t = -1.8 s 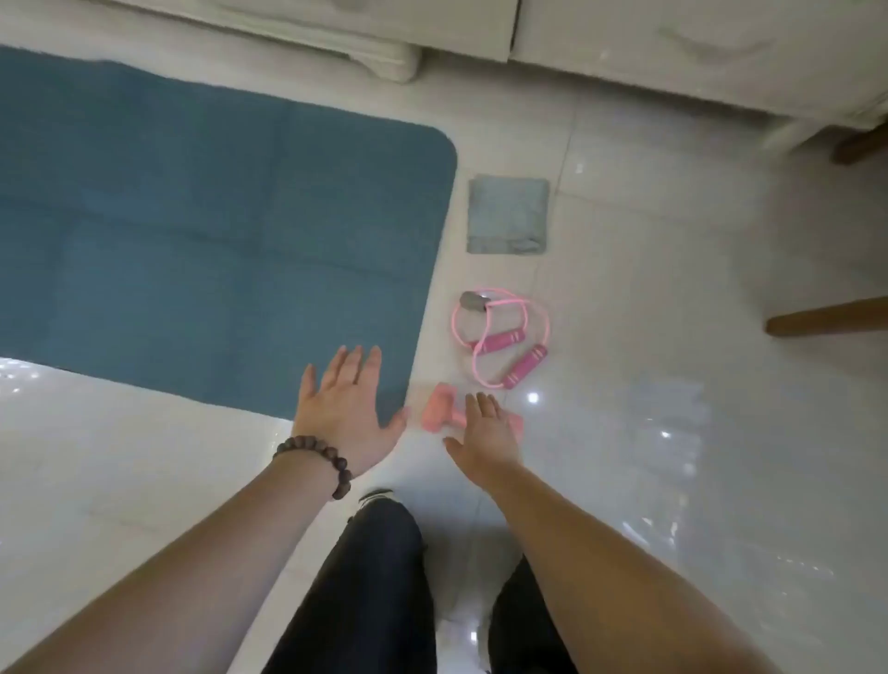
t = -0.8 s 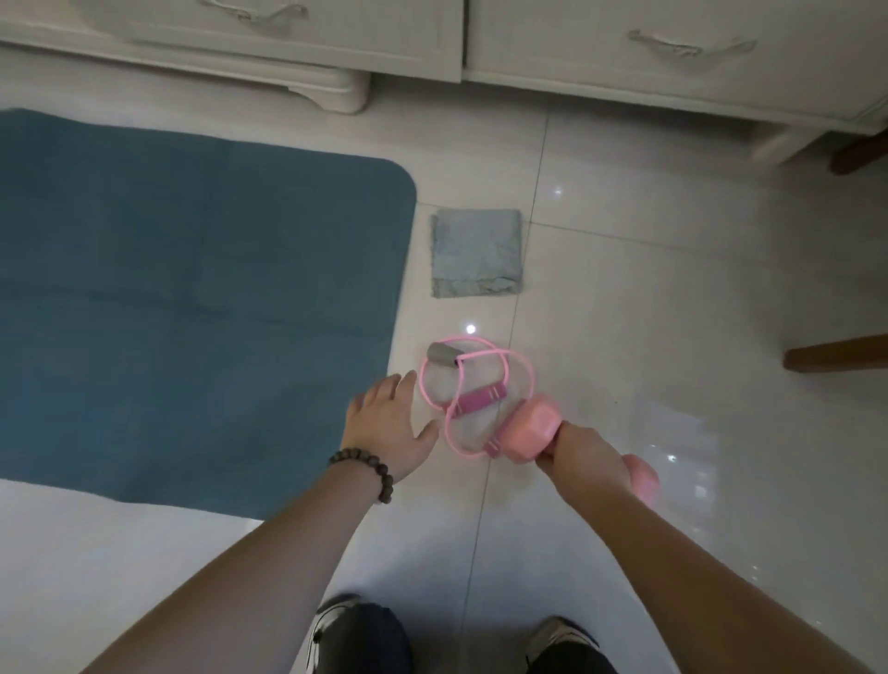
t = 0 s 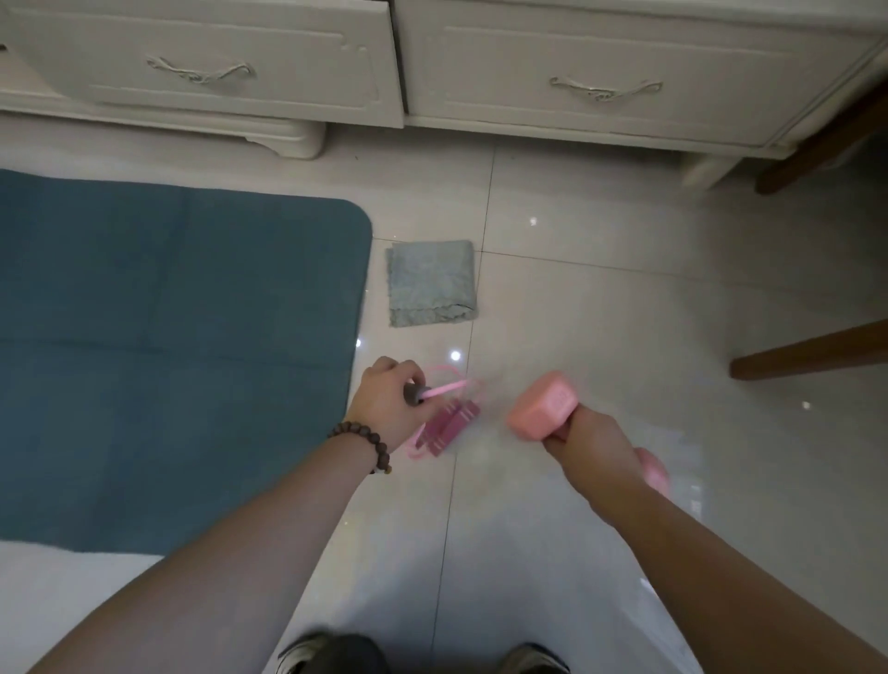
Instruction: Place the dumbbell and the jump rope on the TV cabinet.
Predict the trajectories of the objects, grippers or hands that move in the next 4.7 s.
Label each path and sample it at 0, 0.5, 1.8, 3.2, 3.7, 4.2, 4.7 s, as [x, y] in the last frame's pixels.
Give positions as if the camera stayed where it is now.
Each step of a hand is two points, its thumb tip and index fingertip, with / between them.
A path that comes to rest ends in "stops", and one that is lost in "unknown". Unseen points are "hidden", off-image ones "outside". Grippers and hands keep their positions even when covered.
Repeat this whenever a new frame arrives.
pink dumbbell: [588, 438] outside outside outside stops
pink jump rope: [443, 416] [833, 271] outside outside outside outside outside
left hand: [441, 398]/[425, 391] [729, 112]/[615, 55] outside outside outside outside outside
right hand: [593, 409]/[576, 432] outside outside outside outside outside outside

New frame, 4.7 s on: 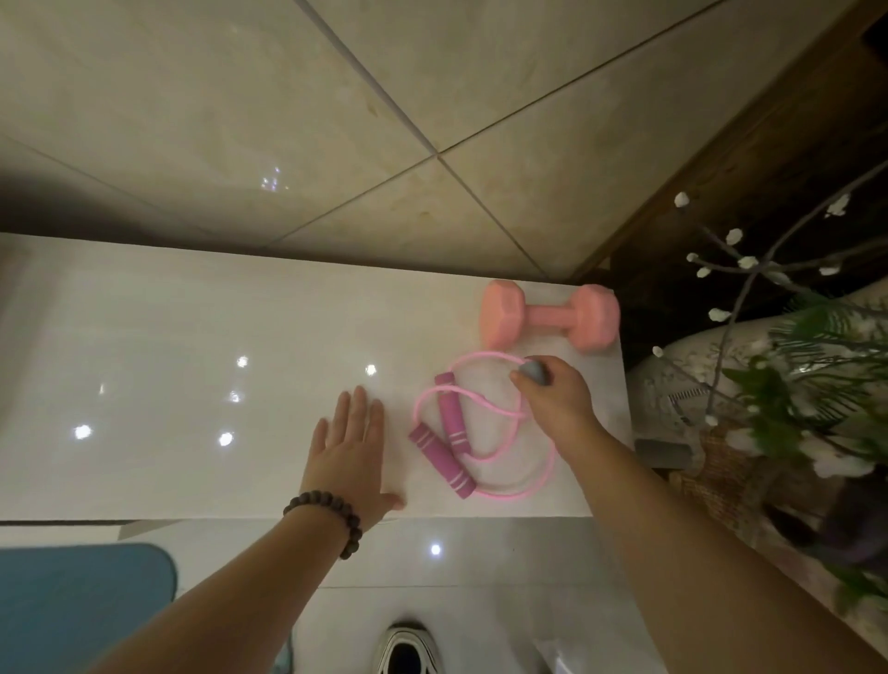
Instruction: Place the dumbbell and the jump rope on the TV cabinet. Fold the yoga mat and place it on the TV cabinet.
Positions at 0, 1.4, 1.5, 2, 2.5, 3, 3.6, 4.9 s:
pink jump rope: [481, 424] [542, 437] [545, 436] [545, 436] [545, 436] [545, 436] hidden hidden
left hand: [409, 485]/[374, 389] [409, 486]/[375, 391] [408, 487]/[376, 392] [280, 518]/[227, 421] unknown
right hand: [514, 370]/[522, 360] [537, 439]/[559, 394] [535, 440]/[561, 393] [488, 493]/[512, 425] unknown

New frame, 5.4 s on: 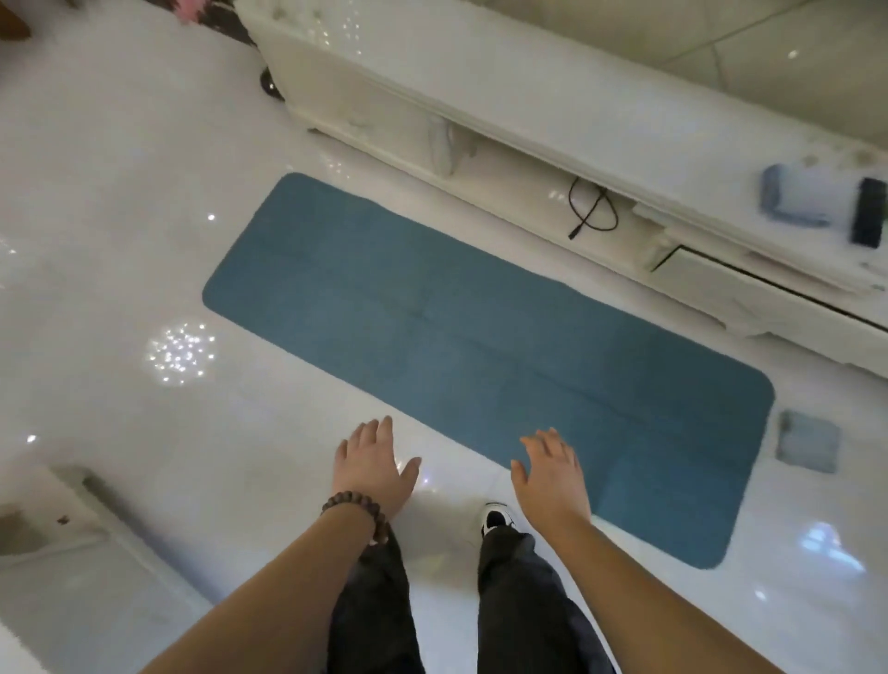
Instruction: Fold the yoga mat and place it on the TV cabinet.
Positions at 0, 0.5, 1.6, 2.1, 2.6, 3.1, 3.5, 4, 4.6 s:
blue and green yoga mat: [488, 354] [488, 354] [488, 354] [472, 337] [479, 346] [490, 330] [468, 311] stops
left hand: [416, 448]/[385, 408] [395, 399]/[396, 366] [421, 410]/[424, 399] [427, 364]/[416, 366] [448, 327]/[438, 324] [481, 304]/[480, 279] [475, 349]/[481, 323] [455, 364]/[468, 344] [448, 345]/[456, 320]
right hand: [518, 454]/[525, 429] [487, 438]/[502, 425] [476, 453]/[485, 427] [509, 403]/[510, 410] [528, 375]/[532, 382] [551, 329]/[562, 329] [509, 363]/[521, 348] [506, 399]/[522, 379] [494, 367]/[509, 345]

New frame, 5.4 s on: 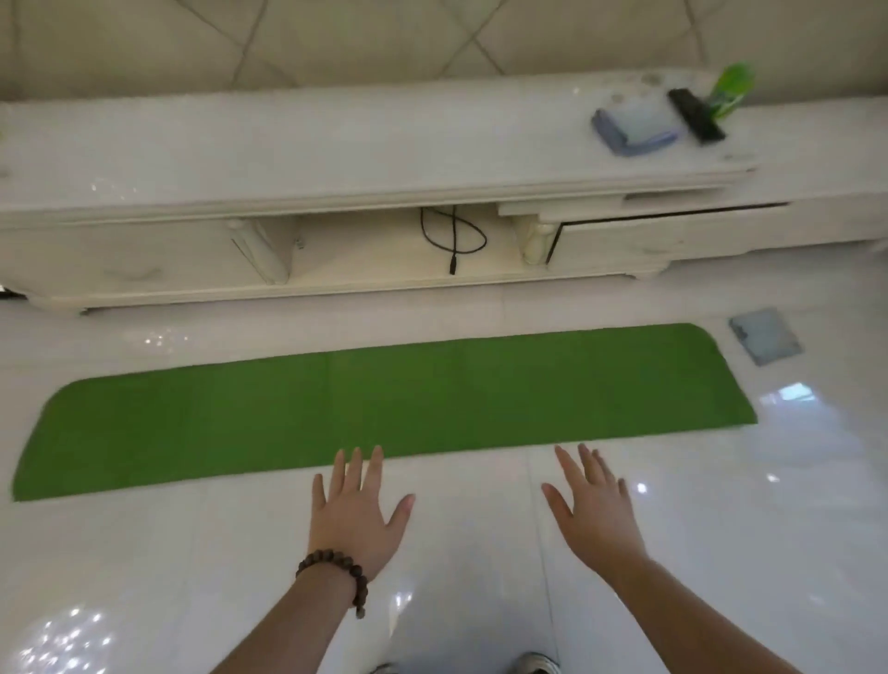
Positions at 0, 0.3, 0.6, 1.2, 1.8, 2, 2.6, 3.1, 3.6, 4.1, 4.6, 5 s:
blue and green yoga mat: [395, 400] [395, 400] [395, 400] [395, 400] [395, 400] [395, 400] [395, 400] [395, 400] [583, 371] [597, 348] [534, 373] [496, 386]
left hand: [412, 486]/[374, 440] [563, 574]/[468, 451] outside/[795, 409] outside outside outside [849, 349]/[800, 361] [695, 426]/[669, 397] [679, 412]/[668, 409] [648, 404]/[646, 411] [584, 412]/[567, 429] [559, 422]/[541, 444]
right hand: [548, 478]/[562, 440] outside/[879, 487] outside outside outside outside [800, 241]/[761, 238] [665, 320]/[642, 325] [647, 305]/[629, 322] [626, 303]/[611, 302] [562, 318]/[554, 310] [547, 341]/[533, 330]

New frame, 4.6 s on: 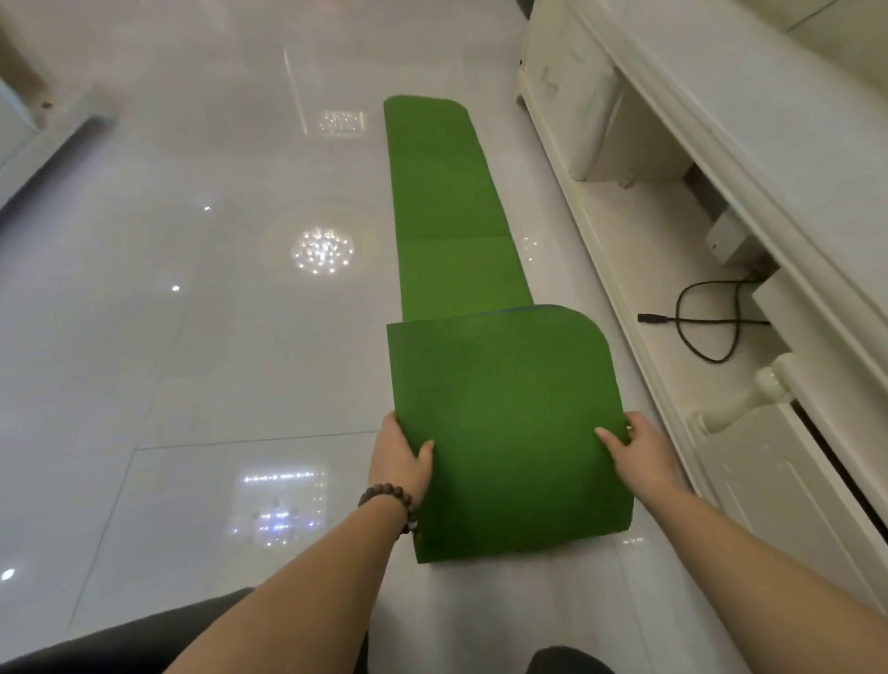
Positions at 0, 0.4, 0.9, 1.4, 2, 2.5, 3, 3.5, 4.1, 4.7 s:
blue and green yoga mat: [486, 361] [478, 363] [477, 358] [477, 331] [498, 356] [504, 329] [476, 252] [443, 226] [438, 254] [444, 226]
left hand: [430, 437]/[407, 414] [431, 448]/[403, 428] [438, 405]/[405, 397] [423, 362]/[414, 345] [411, 421]/[379, 390] [413, 376]/[385, 330] [402, 248]/[386, 229] [392, 221]/[372, 211] [391, 234]/[381, 248] [398, 192]/[398, 201]
right hand: [595, 427]/[609, 422] [559, 441]/[577, 428] [540, 420]/[580, 399] [552, 378]/[556, 370] [607, 396]/[631, 361] [598, 368]/[618, 332] [546, 256]/[555, 243] [502, 223]/[513, 216] [477, 242]/[495, 248] [481, 198]/[493, 215]

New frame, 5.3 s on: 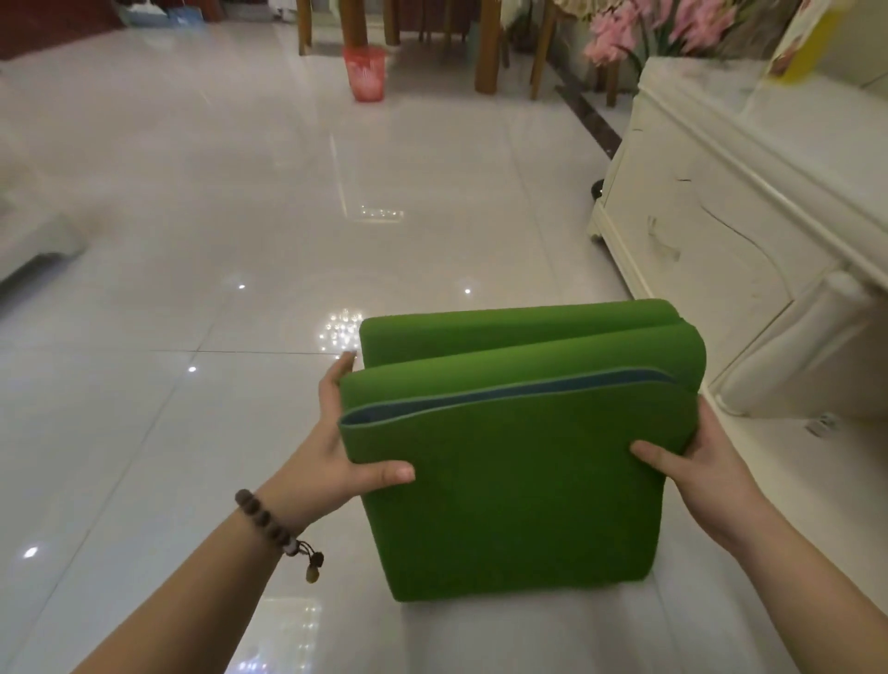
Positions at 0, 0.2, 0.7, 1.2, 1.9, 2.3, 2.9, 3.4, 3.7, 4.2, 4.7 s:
blue and green yoga mat: [520, 452] [529, 459] [545, 474] [564, 495] [517, 560] [508, 559] [508, 559] [507, 562] [508, 561] [543, 612] hidden
left hand: [414, 483]/[365, 349] [406, 451]/[364, 292] [438, 476]/[437, 393] [469, 469]/[442, 414] [455, 473]/[399, 423] [480, 568]/[470, 525] [473, 475]/[455, 427] [454, 511]/[399, 444] [446, 520]/[403, 458] [445, 549]/[385, 455] unknown
right hand: [633, 451]/[646, 385] [639, 461]/[653, 400] [702, 457]/[742, 330] [781, 428]/[674, 381] [575, 491]/[611, 452] [467, 605]/[475, 557] [533, 477]/[551, 437] [558, 524]/[610, 475] [566, 533]/[600, 507] [652, 589]/[696, 532] unknown

